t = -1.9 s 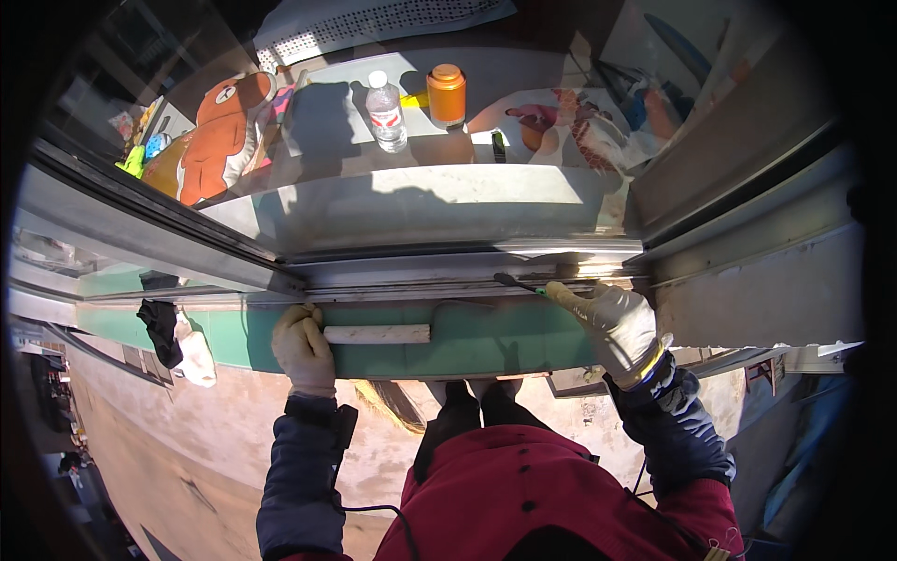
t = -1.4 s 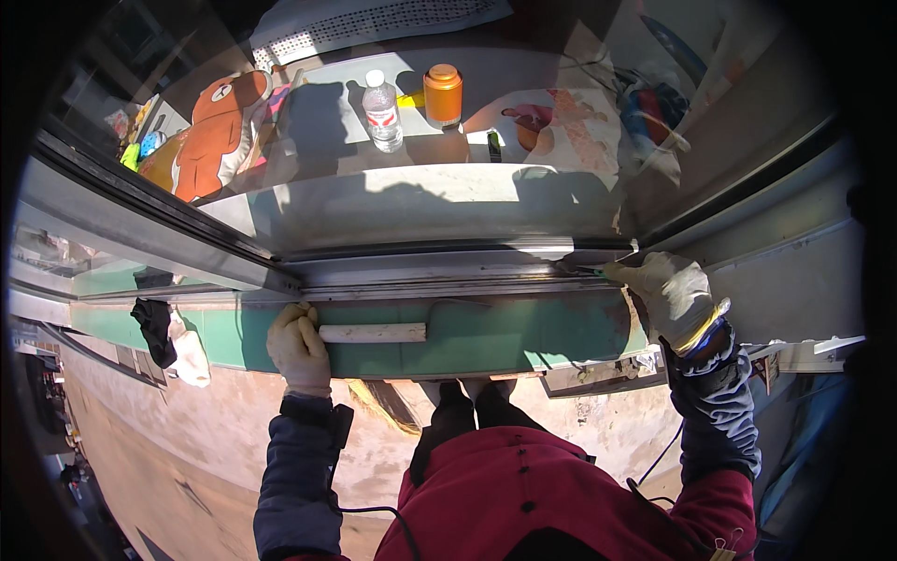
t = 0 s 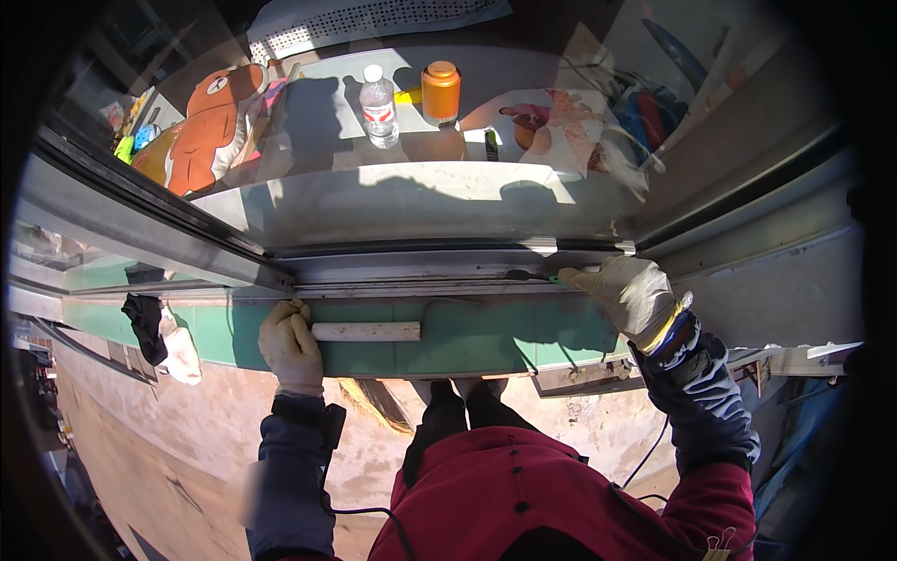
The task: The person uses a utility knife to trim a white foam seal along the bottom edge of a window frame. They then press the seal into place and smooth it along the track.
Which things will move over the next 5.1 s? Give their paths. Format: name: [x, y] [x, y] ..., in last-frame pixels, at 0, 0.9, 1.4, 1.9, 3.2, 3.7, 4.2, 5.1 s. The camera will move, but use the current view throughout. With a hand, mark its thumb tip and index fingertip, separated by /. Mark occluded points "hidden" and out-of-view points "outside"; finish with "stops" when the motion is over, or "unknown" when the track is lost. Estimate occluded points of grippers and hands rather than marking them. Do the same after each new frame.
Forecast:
small green-handled brush tool: [549, 278] [468, 283] [448, 279] [561, 285] [520, 280] [542, 283] [635, 352] [605, 349]
left hand: [299, 310]/[302, 321] [299, 312]/[304, 321] [299, 311]/[304, 322] [298, 313]/[301, 317] [294, 311]/[300, 315] [293, 312]/[298, 314] [288, 310]/[294, 308] [344, 342]/[348, 296]
right hand: [597, 286]/[573, 271] [524, 298]/[491, 273] [508, 294]/[474, 264] [590, 307]/[577, 284] [554, 293]/[550, 278] [577, 302]/[564, 276] [631, 381]/[645, 360] [610, 386]/[615, 364]

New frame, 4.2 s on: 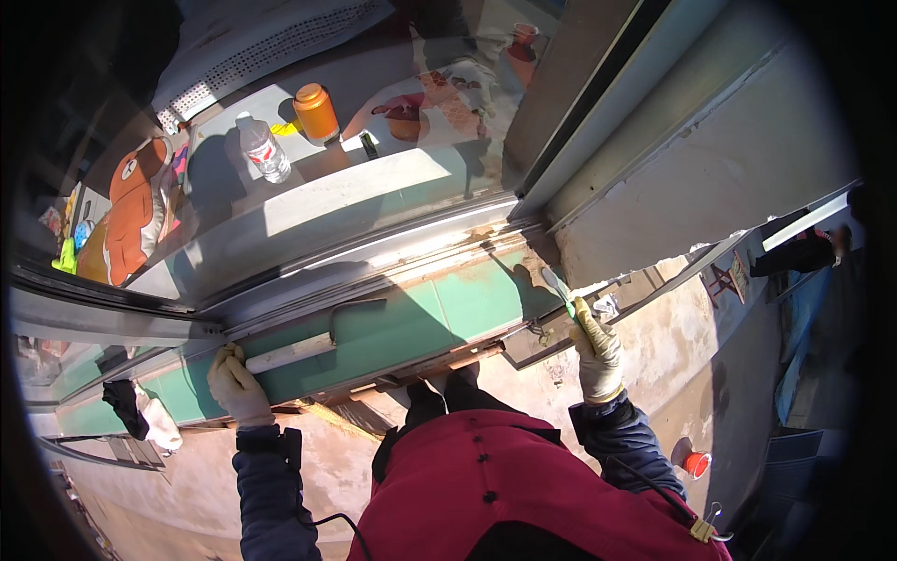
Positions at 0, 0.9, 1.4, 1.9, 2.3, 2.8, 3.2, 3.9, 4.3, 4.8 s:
small green-handled brush tool: [566, 300] [542, 305] [502, 296] [420, 256] [505, 237] [470, 243] [466, 245] [518, 240] [479, 243] [499, 234]
left hand: [230, 356]/[237, 352] [283, 370]/[272, 327] [279, 366]/[273, 330] [275, 351]/[266, 326] [272, 351]/[267, 326] stops
right hand: [573, 330]/[578, 304] [560, 340]/[557, 318] [536, 324]/[529, 295] [441, 251]/[455, 247] [523, 243]/[512, 230] [500, 241]/[480, 228] [497, 243]/[487, 229] [532, 253]/[531, 230] [509, 257]/[491, 235] [523, 238]/[514, 224]

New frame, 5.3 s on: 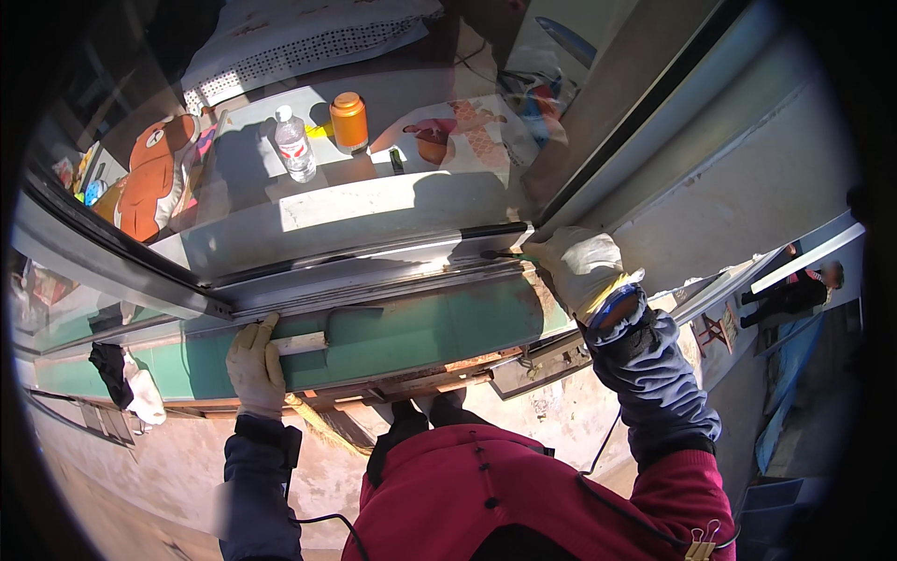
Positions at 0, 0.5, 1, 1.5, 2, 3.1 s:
small green-handled brush tool: [519, 255] [518, 255] [507, 255] [525, 252] [521, 270] [527, 274]
right hand: [540, 261]/[526, 246] [546, 250]/[536, 241] [536, 255]/[522, 243] [547, 252]/[531, 242] [538, 277]/[534, 265] [543, 292]/[537, 271]

